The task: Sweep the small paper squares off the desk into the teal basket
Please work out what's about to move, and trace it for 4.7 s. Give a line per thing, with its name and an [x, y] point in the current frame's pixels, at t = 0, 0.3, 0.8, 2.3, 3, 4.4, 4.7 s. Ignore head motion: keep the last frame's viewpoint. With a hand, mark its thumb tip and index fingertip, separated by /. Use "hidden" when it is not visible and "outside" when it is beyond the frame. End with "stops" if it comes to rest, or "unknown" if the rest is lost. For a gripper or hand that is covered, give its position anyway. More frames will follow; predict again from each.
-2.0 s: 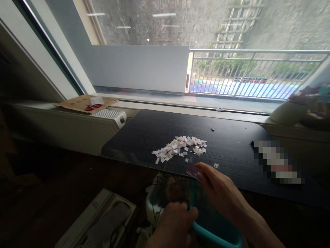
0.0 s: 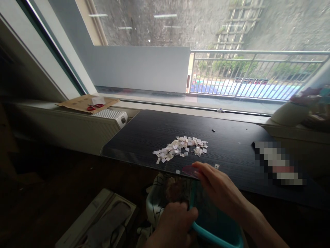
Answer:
teal plastic basket: [214, 220] [212, 220] [213, 211] [213, 214] [213, 212] [211, 217] [212, 219]
clear pink protractor: [191, 172] [185, 172] [210, 149] [208, 159] [210, 157] [195, 167] [190, 171]
left hand: [191, 236]/[193, 221] [191, 233]/[191, 221] [190, 232]/[191, 220] [190, 232]/[192, 222] [187, 235]/[190, 220] [187, 242]/[188, 226] [189, 242]/[189, 225]
right hand: [200, 174]/[190, 167] [194, 175]/[185, 170] [217, 153]/[211, 144] [217, 160]/[209, 153] [218, 158]/[211, 151] [204, 169]/[197, 161] [201, 172]/[192, 164]

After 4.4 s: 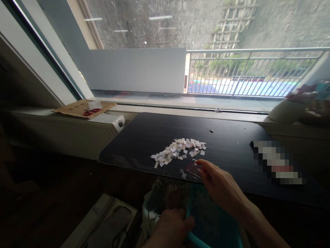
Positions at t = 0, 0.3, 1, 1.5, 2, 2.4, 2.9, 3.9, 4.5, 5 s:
teal plastic basket: [212, 220] [213, 222] [210, 214] [209, 214] [210, 215] [209, 215] [208, 215] [204, 213] [205, 213] [202, 210]
clear pink protractor: [194, 170] [189, 175] [212, 163] [208, 156] [203, 154] [208, 156] [215, 158] [222, 162] [217, 180] [214, 182]
left hand: [188, 247]/[189, 231] [190, 247]/[190, 230] [187, 240]/[188, 226] [187, 238]/[188, 226] [186, 239]/[188, 226] [186, 238]/[187, 227] [185, 238]/[187, 227] [179, 233]/[181, 225] [181, 232]/[181, 226] [180, 229]/[180, 222]
right hand: [203, 172]/[196, 164] [199, 175]/[190, 167] [217, 163]/[212, 156] [213, 157]/[208, 151] [210, 156]/[204, 149] [214, 159]/[209, 152] [221, 160]/[216, 153] [231, 166]/[223, 161] [229, 181]/[220, 178] [223, 181]/[214, 177]

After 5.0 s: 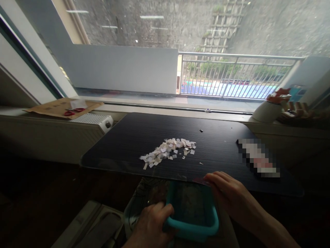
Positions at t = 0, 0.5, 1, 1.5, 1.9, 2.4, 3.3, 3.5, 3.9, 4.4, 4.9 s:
teal plastic basket: [192, 209] [192, 209] [195, 211] [195, 212] [195, 212] [195, 212] [191, 209] [194, 211] [201, 214] stops
clear pink protractor: [202, 180] [199, 159] [196, 155] [198, 155] [191, 150] [200, 161] [202, 182] [207, 180] [182, 156] [180, 164] [176, 169]
left hand: [170, 230]/[171, 223] [171, 234]/[170, 224] [172, 237]/[173, 224] [172, 235]/[173, 224] [171, 236]/[173, 224] [170, 236]/[172, 226] [168, 230]/[170, 223] [169, 232]/[171, 224] [178, 243]/[179, 230] [177, 247]/[180, 230] [177, 247]/[179, 229]
right hand: [211, 178]/[203, 175] [205, 157]/[199, 157] [205, 156]/[198, 155] [207, 157]/[200, 156] [200, 152]/[193, 152] [208, 160]/[201, 160] [212, 181]/[203, 180] [216, 183]/[207, 182] [190, 159]/[184, 157] [187, 164]/[179, 164] [184, 169]/[176, 168]

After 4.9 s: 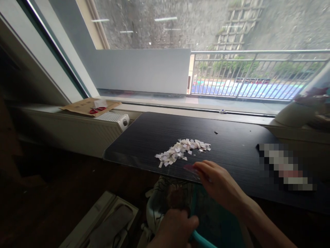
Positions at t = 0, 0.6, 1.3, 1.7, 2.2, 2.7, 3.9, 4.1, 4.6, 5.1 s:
teal plastic basket: [216, 220] [215, 218] [215, 218] [215, 218] [215, 220] [212, 215] [212, 217] stops
clear pink protractor: [192, 169] [206, 154] [200, 159] [199, 159] [197, 165] [201, 155] [214, 160] [212, 163] [206, 161] [205, 160]
left hand: outside/[192, 230] [192, 246]/[191, 230] [190, 245]/[191, 229] [190, 247]/[192, 230] [189, 247]/[192, 230] [188, 243]/[188, 228] [188, 239]/[189, 229] stops
right hand: [200, 170]/[191, 169] [213, 155]/[207, 151] [207, 158]/[200, 155] [206, 160]/[199, 157] [203, 168]/[196, 166] [207, 160]/[200, 156] [221, 162]/[214, 160] [218, 165]/[212, 164] [212, 162]/[206, 162] [214, 161]/[208, 161]

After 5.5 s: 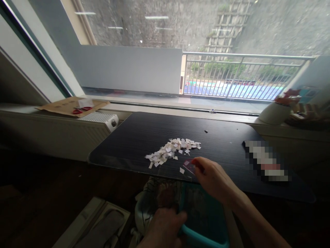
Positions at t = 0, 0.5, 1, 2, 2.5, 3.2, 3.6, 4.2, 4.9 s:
clear pink protractor: [189, 167] [190, 164] [201, 159] [224, 159] [224, 159] [224, 159] [222, 157] [214, 160] [216, 184]
right hand: [198, 167]/[191, 165] [201, 162]/[195, 160] [206, 159]/[201, 157] [188, 163]/[182, 164] [189, 165]/[189, 167] [206, 165]/[204, 167] [219, 158]/[216, 153] [218, 161]/[214, 158] [227, 187]/[218, 191]

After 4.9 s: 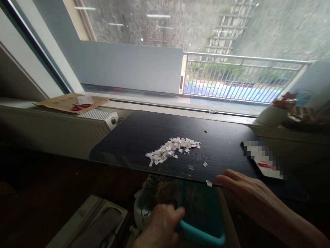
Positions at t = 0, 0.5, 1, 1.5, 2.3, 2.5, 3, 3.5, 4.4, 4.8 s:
teal plastic basket: [201, 212] [217, 215] [227, 219] [225, 219] [225, 219] [217, 222] [213, 213] [212, 213] [183, 207] [186, 208]
clear pink protractor: [216, 182] [215, 162] [195, 171] [202, 171] [203, 171] [196, 166] [179, 154] [177, 165] [202, 174] [201, 162]
left hand: [179, 233]/[179, 223] [192, 240]/[190, 223] [202, 247]/[199, 225] [200, 245]/[198, 225] [203, 243]/[199, 224] [202, 242]/[198, 222] [191, 237]/[189, 218] [188, 240]/[185, 222] [161, 228]/[158, 226] [163, 230]/[161, 225]
right hand: [226, 186]/[217, 189] [222, 168]/[216, 166] [202, 171]/[198, 175] [208, 171]/[202, 172] [212, 174]/[206, 174] [209, 187]/[201, 188] [186, 156]/[183, 158] [185, 165]/[181, 166] [212, 176]/[206, 177] [207, 163]/[201, 161]

